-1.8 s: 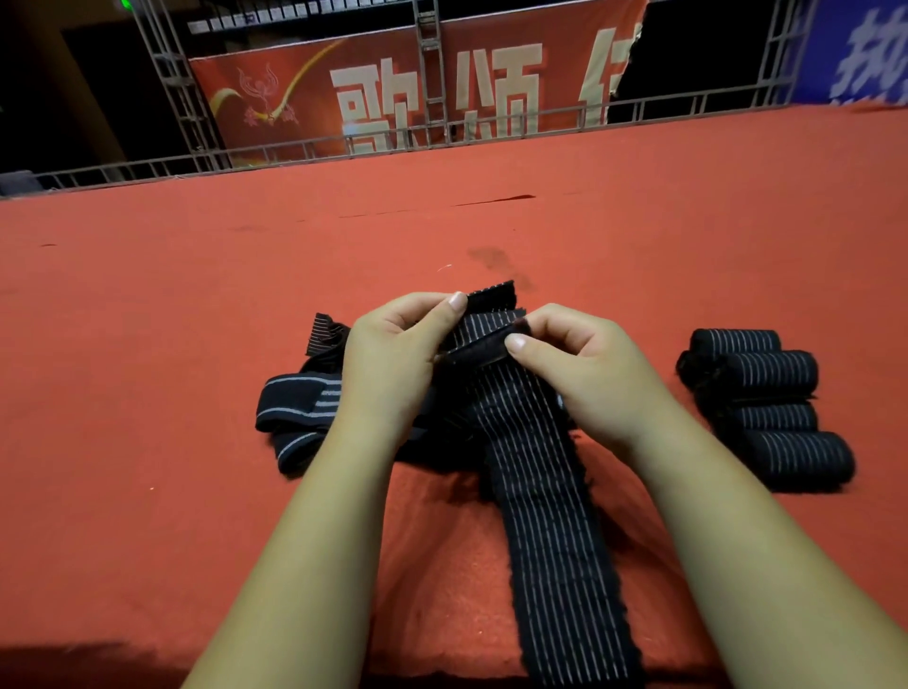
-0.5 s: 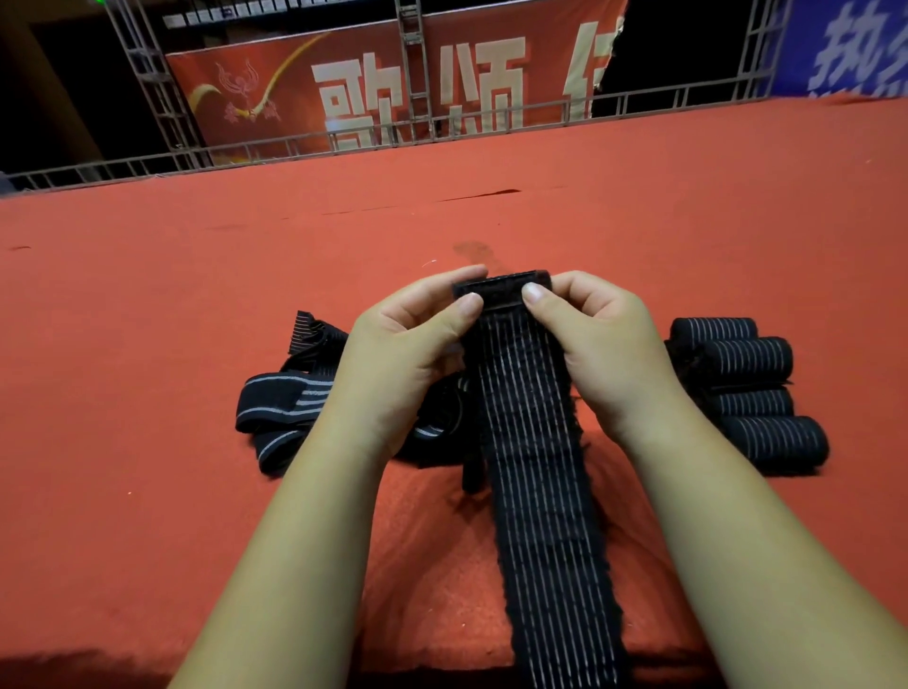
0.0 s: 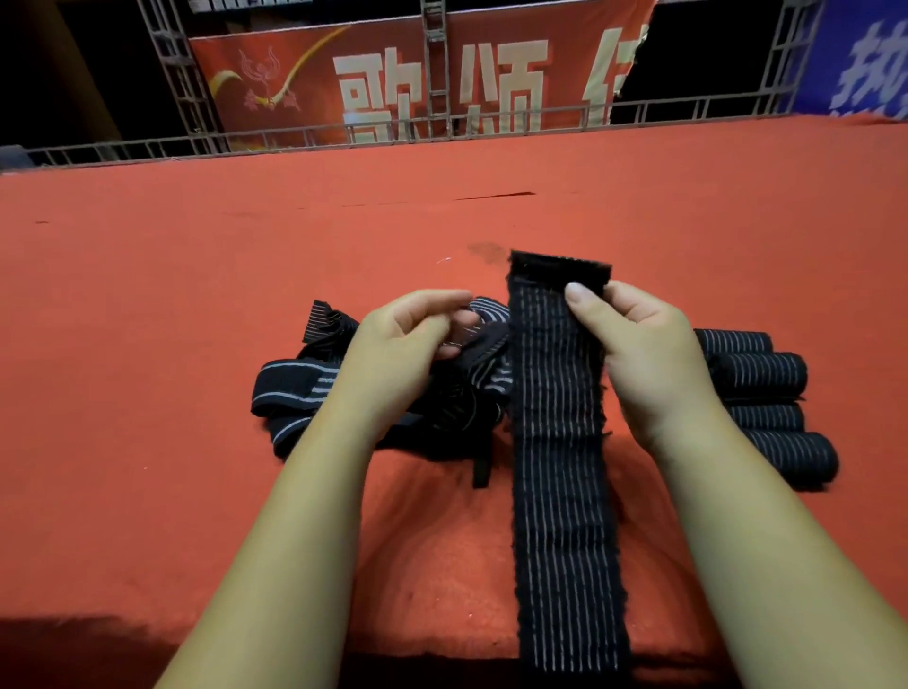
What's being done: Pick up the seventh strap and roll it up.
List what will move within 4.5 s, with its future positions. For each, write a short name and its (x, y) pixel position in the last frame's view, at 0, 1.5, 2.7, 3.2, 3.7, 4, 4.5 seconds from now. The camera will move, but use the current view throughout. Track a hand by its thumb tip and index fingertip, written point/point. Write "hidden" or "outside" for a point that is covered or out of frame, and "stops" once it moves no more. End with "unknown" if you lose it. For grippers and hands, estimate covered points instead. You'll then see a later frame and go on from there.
black pinstriped elastic strap: (563, 462) (579, 473) (610, 472) (707, 444) (857, 461) (755, 489) (646, 491)
left hand: (439, 328)/(467, 301) (518, 300)/(534, 314) (499, 352)/(498, 299) (523, 311)/(670, 217) outside (648, 205)/(707, 232) (591, 518)/(564, 519)
right hand: (575, 296)/(559, 301) (612, 312)/(593, 306) (654, 301)/(627, 307) (828, 111)/(757, 105) unknown

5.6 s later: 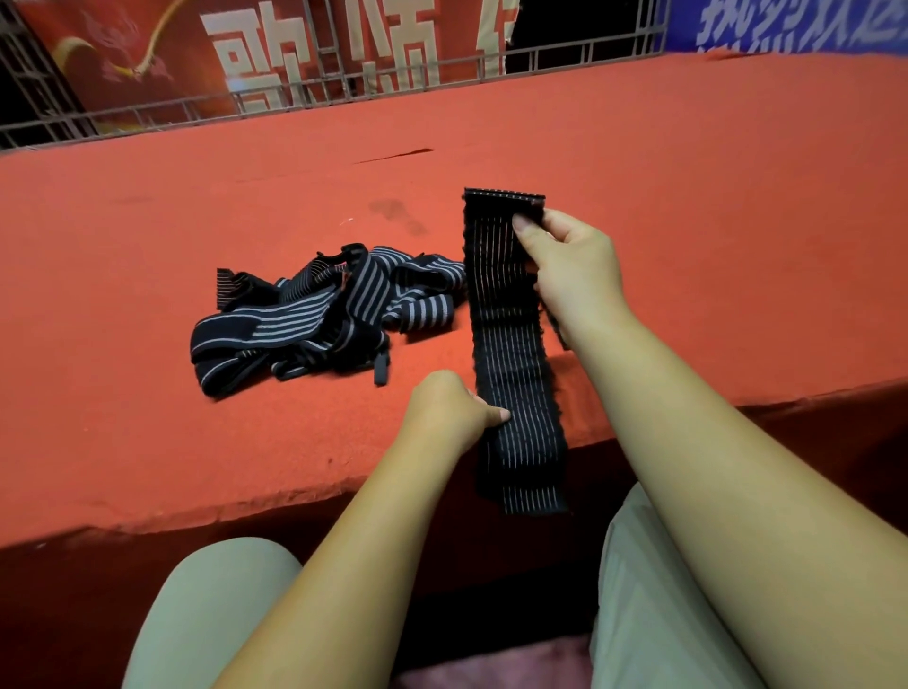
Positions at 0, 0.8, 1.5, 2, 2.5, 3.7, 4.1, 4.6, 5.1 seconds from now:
black pinstriped elastic strap: (511, 355) (509, 355) (497, 281) (468, 342) (462, 360) (463, 368) stops
left hand: (507, 414)/(484, 420) (497, 394)/(482, 390) (481, 393)/(479, 364) (439, 429)/(470, 392) (429, 357)/(430, 337) (422, 280)/(427, 268) (428, 279)/(426, 265) (428, 268)/(432, 263) (428, 279)/(427, 260)
right hand: (515, 222)/(507, 216) (525, 216)/(514, 216) (519, 44)/(506, 56) (492, 160)/(477, 162) (481, 226)/(470, 234) (457, 266)/(452, 260) (458, 278)/(453, 262) (463, 276)/(453, 259) (460, 269)/(452, 262)

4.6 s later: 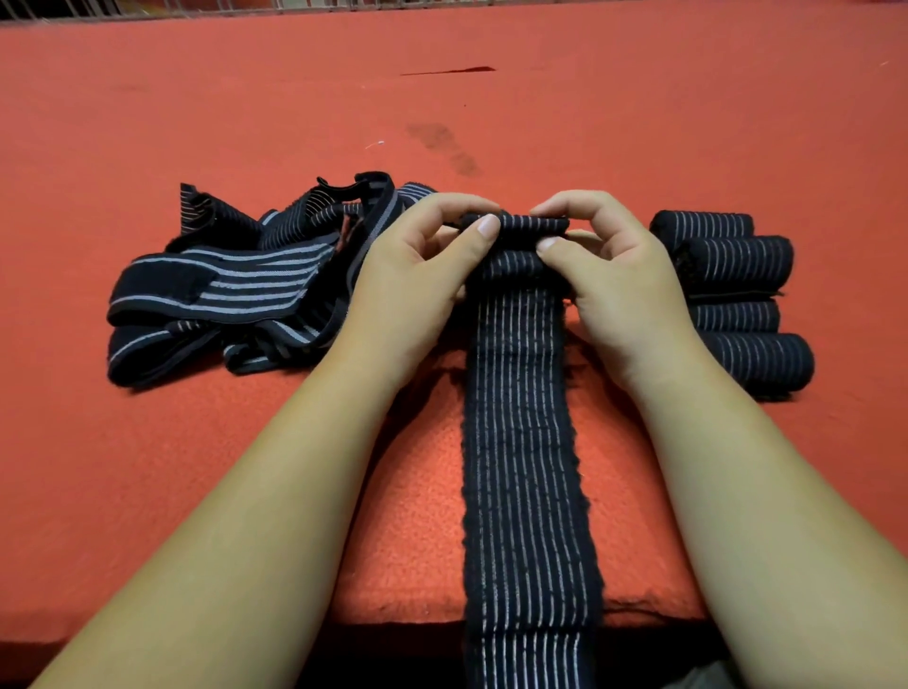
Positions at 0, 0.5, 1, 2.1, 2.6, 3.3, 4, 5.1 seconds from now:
black pinstriped elastic strap: (519, 419) (516, 414) (521, 407) (512, 390) (511, 374) (504, 371) (495, 360) (507, 341)
left hand: (489, 229)/(497, 221) (484, 247)/(487, 214) (487, 249)/(488, 226) (475, 249)/(477, 218) (487, 255)/(477, 232) (482, 278)/(470, 227) (473, 250)/(477, 231) (489, 251)/(474, 228)
right hand: (544, 250)/(534, 218) (541, 236)/(529, 223) (539, 230)/(529, 226) (539, 226)/(528, 210) (544, 236)/(538, 213) (533, 255)/(533, 220) (535, 255)/(533, 223) (547, 242)/(543, 214)

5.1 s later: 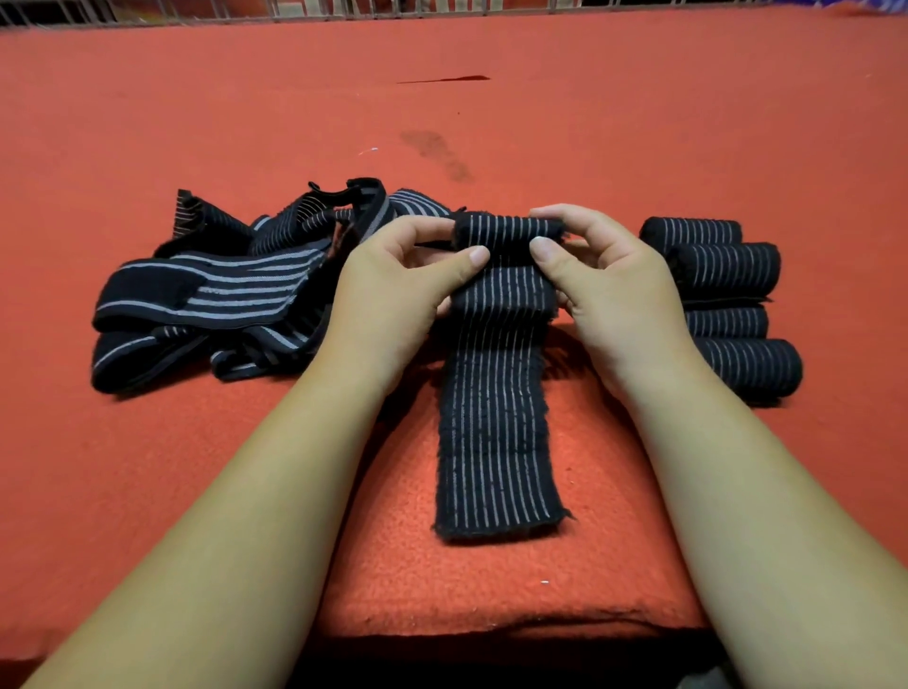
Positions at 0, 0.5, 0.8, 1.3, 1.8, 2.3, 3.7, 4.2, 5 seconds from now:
black pinstriped elastic strap: (497, 348) (489, 337) (489, 335) (491, 328) (497, 324) (493, 315) (498, 295) (501, 288) (498, 284)
left hand: (479, 257)/(463, 234) (461, 263)/(460, 233) (468, 253)/(471, 213) (473, 266)/(479, 213) (481, 256)/(477, 218) (465, 263)/(469, 231) (479, 275)/(478, 241) (481, 280)/(499, 260) (464, 262)/(490, 253)
right hand: (537, 248)/(532, 221) (525, 261)/(517, 217) (525, 256)/(521, 204) (525, 269)/(518, 223) (528, 255)/(521, 226) (528, 257)/(520, 236) (536, 248)/(531, 233) (540, 248)/(545, 225) (532, 256)/(547, 229)

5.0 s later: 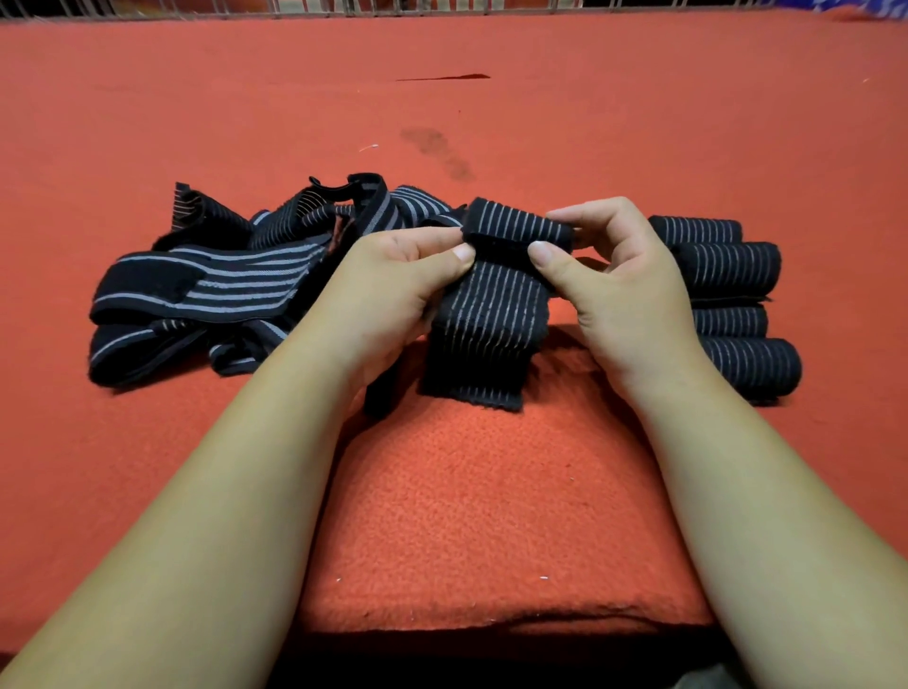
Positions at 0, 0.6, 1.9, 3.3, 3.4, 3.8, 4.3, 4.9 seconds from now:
black pinstriped elastic strap: (499, 280) (491, 270) (510, 256) (511, 242) (518, 244) (577, 260) (733, 271) (727, 294)
left hand: (466, 258)/(492, 249) (474, 248)/(470, 214) (479, 257)/(486, 239) (483, 265)/(476, 214) (490, 269)/(484, 215) (539, 268)/(540, 226) (711, 288)/(712, 239) (706, 315)/(708, 263)
right hand: (534, 252)/(549, 226) (538, 245)/(521, 243) (539, 260)/(548, 213) (549, 240)/(541, 223) (557, 244)/(554, 220) (625, 265)/(623, 218) (819, 284)/(792, 230) (808, 297)/(789, 257)

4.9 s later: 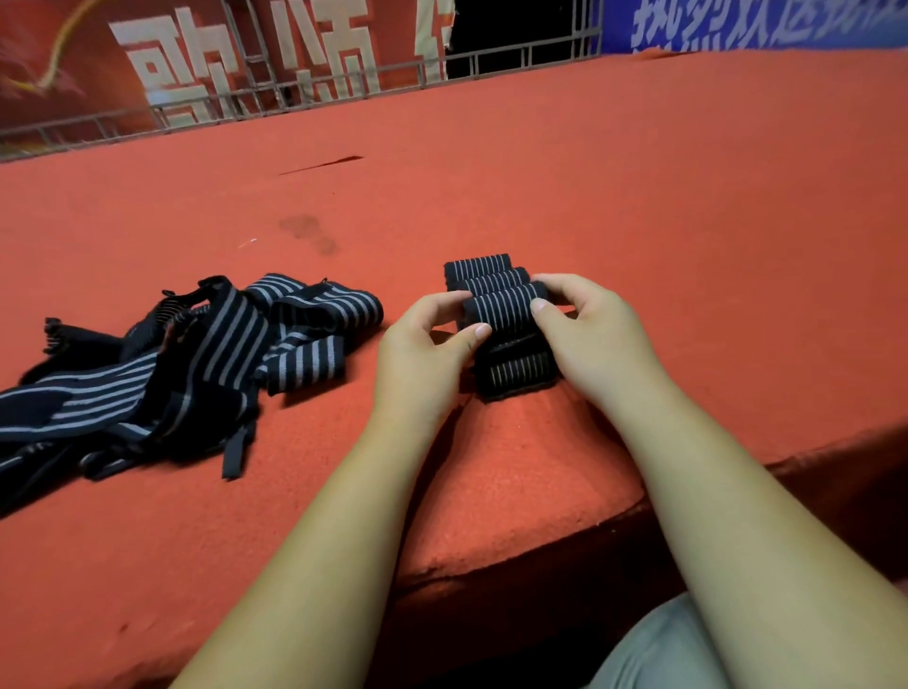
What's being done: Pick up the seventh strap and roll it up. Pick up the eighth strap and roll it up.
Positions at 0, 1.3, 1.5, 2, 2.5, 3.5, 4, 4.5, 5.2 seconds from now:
black pinstriped elastic strap: (153, 327) (153, 327) (153, 327) (153, 327) (153, 327) (41, 257) outside (152, 248) (266, 449)
left hand: (480, 331)/(471, 294) (265, 377)/(270, 354) (200, 384)/(203, 357) (97, 457)/(111, 426) (78, 423)/(106, 406) (6, 399)/(3, 362) (72, 380)/(6, 310) (23, 343)/(56, 378) (136, 378)/(143, 374)
right hand: (540, 303)/(526, 277) (390, 323)/(373, 323) (339, 347)/(314, 345) (220, 417)/(193, 409) (161, 339)/(138, 344) (56, 231)/outside outside (134, 128)/(119, 139) (201, 387)/(185, 359)

